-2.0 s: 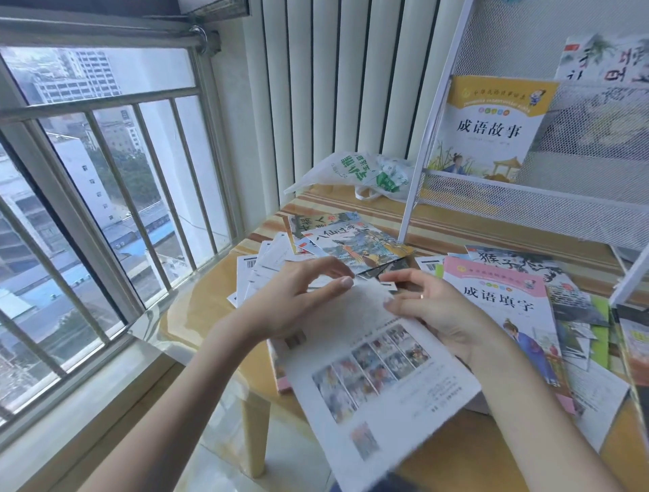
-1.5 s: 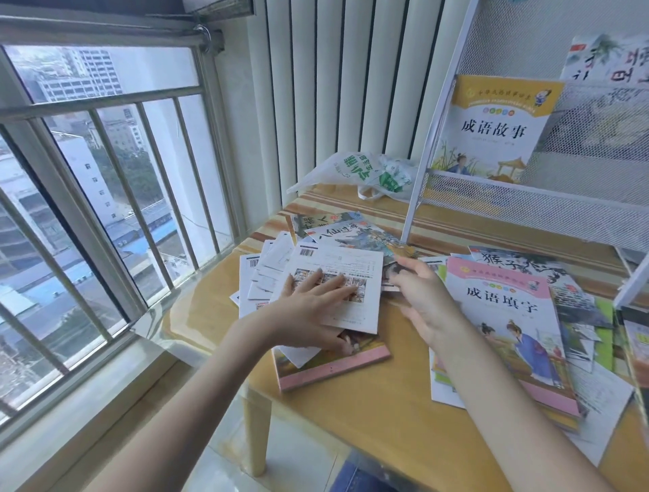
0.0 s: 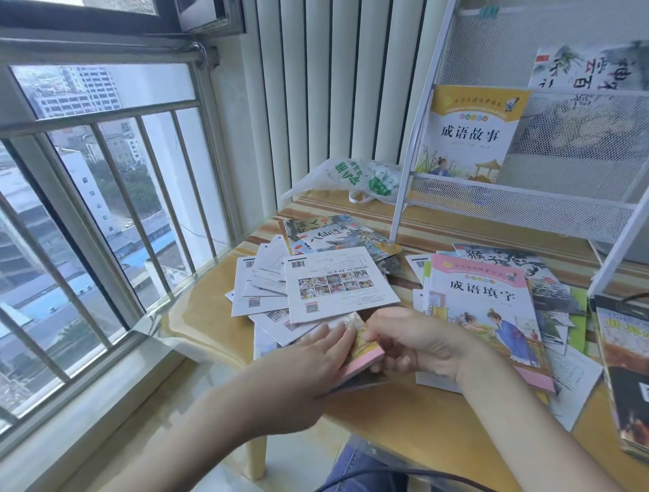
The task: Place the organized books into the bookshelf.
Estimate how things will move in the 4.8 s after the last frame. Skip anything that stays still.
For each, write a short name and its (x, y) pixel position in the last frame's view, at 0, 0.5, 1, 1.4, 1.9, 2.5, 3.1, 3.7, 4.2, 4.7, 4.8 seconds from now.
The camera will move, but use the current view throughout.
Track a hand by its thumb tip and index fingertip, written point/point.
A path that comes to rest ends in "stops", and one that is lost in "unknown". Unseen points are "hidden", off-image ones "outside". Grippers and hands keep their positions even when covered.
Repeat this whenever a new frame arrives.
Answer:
高山流水 booklet with white back: (338, 284) (338, 284) (338, 284) (338, 284) (338, 284) (338, 284) (337, 278) (293, 261) (302, 256) (281, 194) (275, 196)
pink 成语故事 book: (357, 350) (408, 324) (497, 315) (484, 311) (516, 264) (531, 265) (477, 317) (469, 319) (456, 296) stops
book stack with pink 成语填字 cover: (485, 315) (485, 315) (485, 315) (485, 315) (458, 213) (546, 195) hidden hidden hidden hidden hidden
left hand: (329, 376)/(357, 318) (363, 307)/(411, 294) (441, 288)/(431, 290) (447, 290)/(431, 294) (492, 231)/(453, 239) (517, 232)/(495, 221) (418, 322)/(407, 288) (330, 243)/(352, 234) (363, 287)/(362, 246) (270, 202)/(265, 165) (260, 204)/(252, 163)
right hand: (362, 338)/(368, 342) (382, 295)/(346, 335) (531, 312)/(524, 306) (502, 320)/(538, 293) (536, 278)/(538, 265) (544, 260)/(539, 248) (494, 290)/(492, 299) (489, 292)/(521, 303) (355, 265)/(362, 231) (359, 263)/(337, 239) (368, 257)/(330, 237)

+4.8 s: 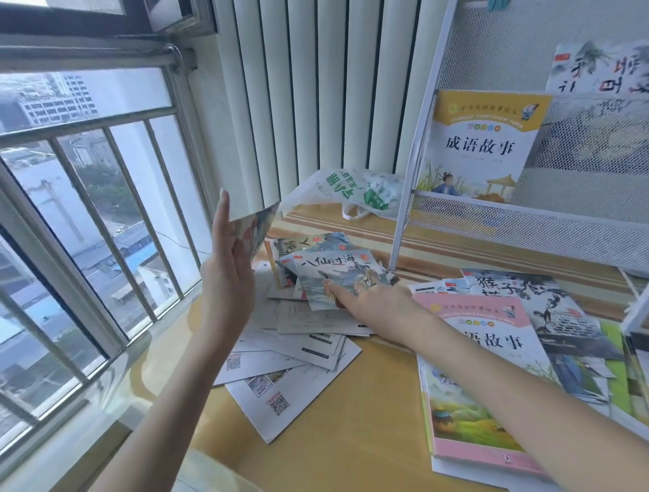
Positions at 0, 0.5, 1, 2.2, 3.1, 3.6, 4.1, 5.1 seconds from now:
高山流水 booklet with white back: (253, 231) (299, 318) (291, 335) stops
八仙过海 illustrated booklet: (338, 276) (348, 233) (301, 294) (267, 310) (288, 294) (275, 278) (319, 314) hidden
dark 女娲造人 booklet: (292, 249) (292, 249) (347, 248) (286, 247) (323, 223) (348, 204) (305, 251) (317, 263)
left hand: (235, 241)/(222, 194) (345, 333)/(348, 297) (279, 282)/(271, 281) (238, 252)/(253, 270) (235, 259)/(263, 254) (247, 272)/(215, 246) (254, 233)/(271, 218) (284, 197)/(296, 230)
right hand: (368, 293)/(322, 271) (381, 255)/(372, 235) (345, 248)/(360, 238) (284, 289)/(297, 295) (340, 231)/(343, 231) (356, 217)/(358, 223) (333, 243)/(325, 239) (357, 191)/(339, 220)

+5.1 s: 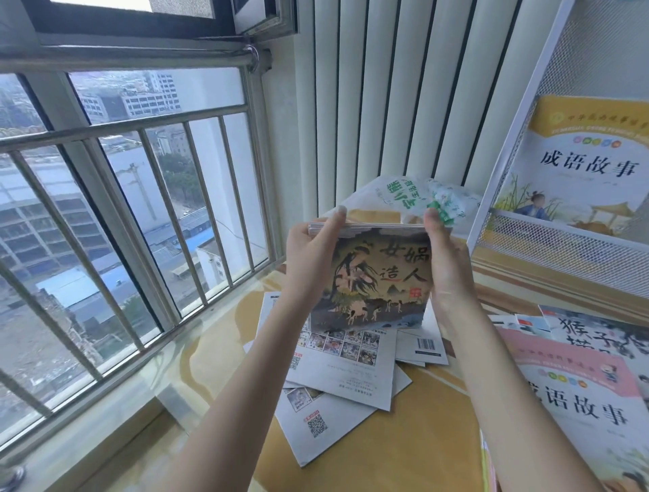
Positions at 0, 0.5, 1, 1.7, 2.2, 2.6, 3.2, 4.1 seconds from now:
高山流水 booklet with white back: (345, 355) (345, 355) (345, 355) (345, 355) (345, 355) (345, 355) (325, 357) (297, 346)
dark 女娲造人 booklet: (373, 279) (278, 273) (285, 338) (284, 328) (280, 330) (230, 374) (253, 308) (245, 384)
tan 两小儿辩日 booklet: hidden (378, 271) (368, 270) (366, 268) (377, 238) (299, 324) (236, 290) (236, 314)
left hand: (347, 205)/(356, 241) (270, 260)/(261, 269) (286, 325)/(264, 330) (275, 313)/(259, 316) (256, 313)/(217, 268) (251, 302)/(260, 303) (203, 323)/(204, 327) (228, 292)/(243, 275)
right hand: (432, 207)/(401, 233) (411, 270)/(423, 274) (418, 285)/(426, 274) (397, 293)/(392, 276) (414, 257)/(411, 258) (225, 345)/(241, 341) (336, 366)/(337, 330) (330, 352)/(334, 350)

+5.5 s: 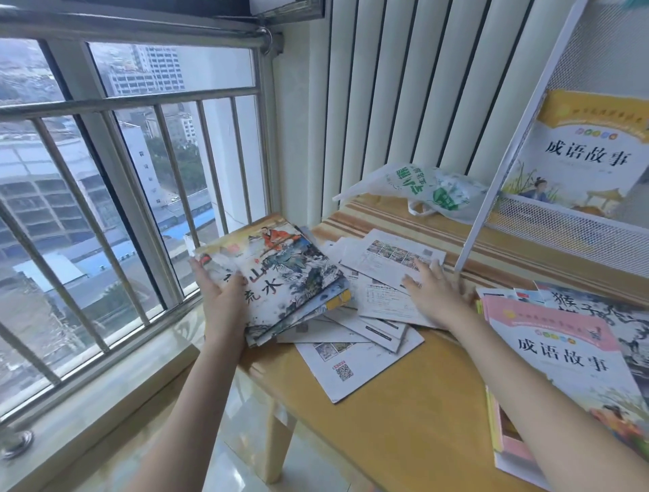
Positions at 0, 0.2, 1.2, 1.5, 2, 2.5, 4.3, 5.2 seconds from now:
高山流水 booklet with white back: (272, 272) (277, 274) (305, 291) (300, 291) (307, 290) (311, 285) (337, 307) (337, 307)
tan 两小儿辩日 booklet: (248, 231) (255, 232) (284, 249) (277, 243) (280, 244) (280, 241) hidden hidden
bunch of booklets with 十二生肖 dragon cover: (385, 279) (374, 286) (374, 314) (375, 315) (362, 343) (364, 345) (369, 277) (416, 281)
grey 沉香救母 booklet: hidden hidden hidden hidden hidden hidden (389, 201) (446, 200)
left hand: (242, 270)/(195, 248) (245, 268)/(200, 244) (268, 279)/(238, 247) (270, 274)/(237, 242) (270, 276)/(236, 244) (272, 274)/(237, 245) (345, 273)/(348, 279) (372, 218)/(369, 231)
right hand: (404, 275)/(415, 259) (386, 283)/(391, 262) (384, 264)/(398, 276) (357, 256)/(376, 252) (367, 275)/(382, 271) (385, 303)/(379, 293) (401, 343)/(371, 323) (489, 229)/(475, 217)

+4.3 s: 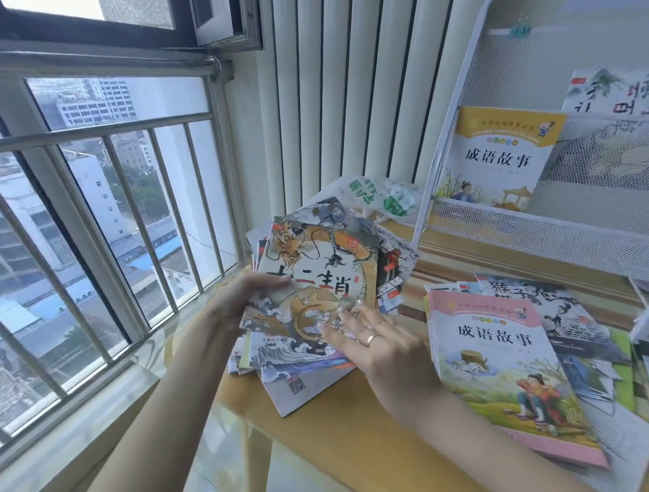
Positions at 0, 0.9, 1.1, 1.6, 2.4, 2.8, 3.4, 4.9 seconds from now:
bunch of booklets with 十二生肖 dragon cover: (316, 284) (356, 283) (357, 287) (361, 300) (364, 302) (367, 305) stops
grey 沉香救母 booklet: (330, 213) (376, 208) (380, 215) (374, 226) (401, 225) (407, 220) (368, 232) (404, 231)
left hand: (296, 283)/(300, 289) (311, 230)/(316, 242) (332, 262)/(326, 259) (353, 312)/(355, 302) (353, 316)/(351, 297) (354, 320)/(354, 303) (352, 314)/(355, 304) (360, 314)/(355, 298)
right hand: (354, 342)/(323, 327) (410, 230)/(405, 221) (410, 246)/(410, 237) (389, 221)/(393, 198) (469, 204)/(478, 213) (484, 199)/(478, 216) (448, 215)/(436, 234) (439, 235)/(443, 228)

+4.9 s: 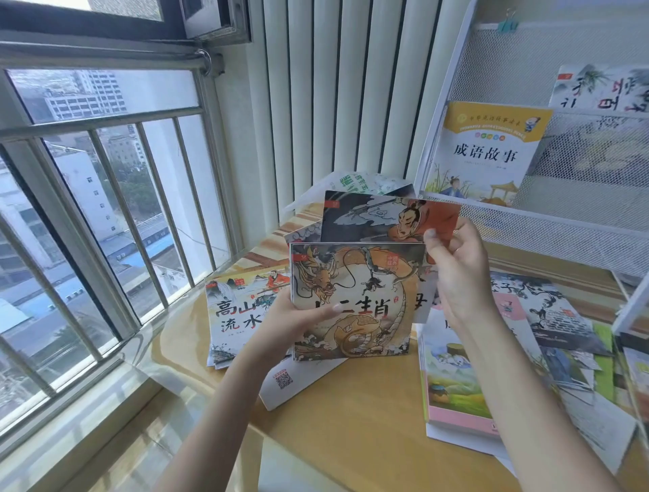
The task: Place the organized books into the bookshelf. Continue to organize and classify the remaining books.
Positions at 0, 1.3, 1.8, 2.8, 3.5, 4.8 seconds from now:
bunch of booklets with 十二生肖 dragon cover: (355, 301) (375, 294) (388, 305) (352, 325) (355, 321) (377, 278)
left hand: (347, 308)/(342, 293) (324, 264)/(325, 240) (342, 268)/(316, 253) (301, 252)/(313, 266) (280, 268)/(303, 273) (359, 340)/(367, 310)
right hand: (425, 230)/(429, 222) (437, 251)/(417, 249) (447, 256)/(418, 248) (389, 269)/(391, 264) (394, 262)/(398, 299) (423, 250)/(399, 275)

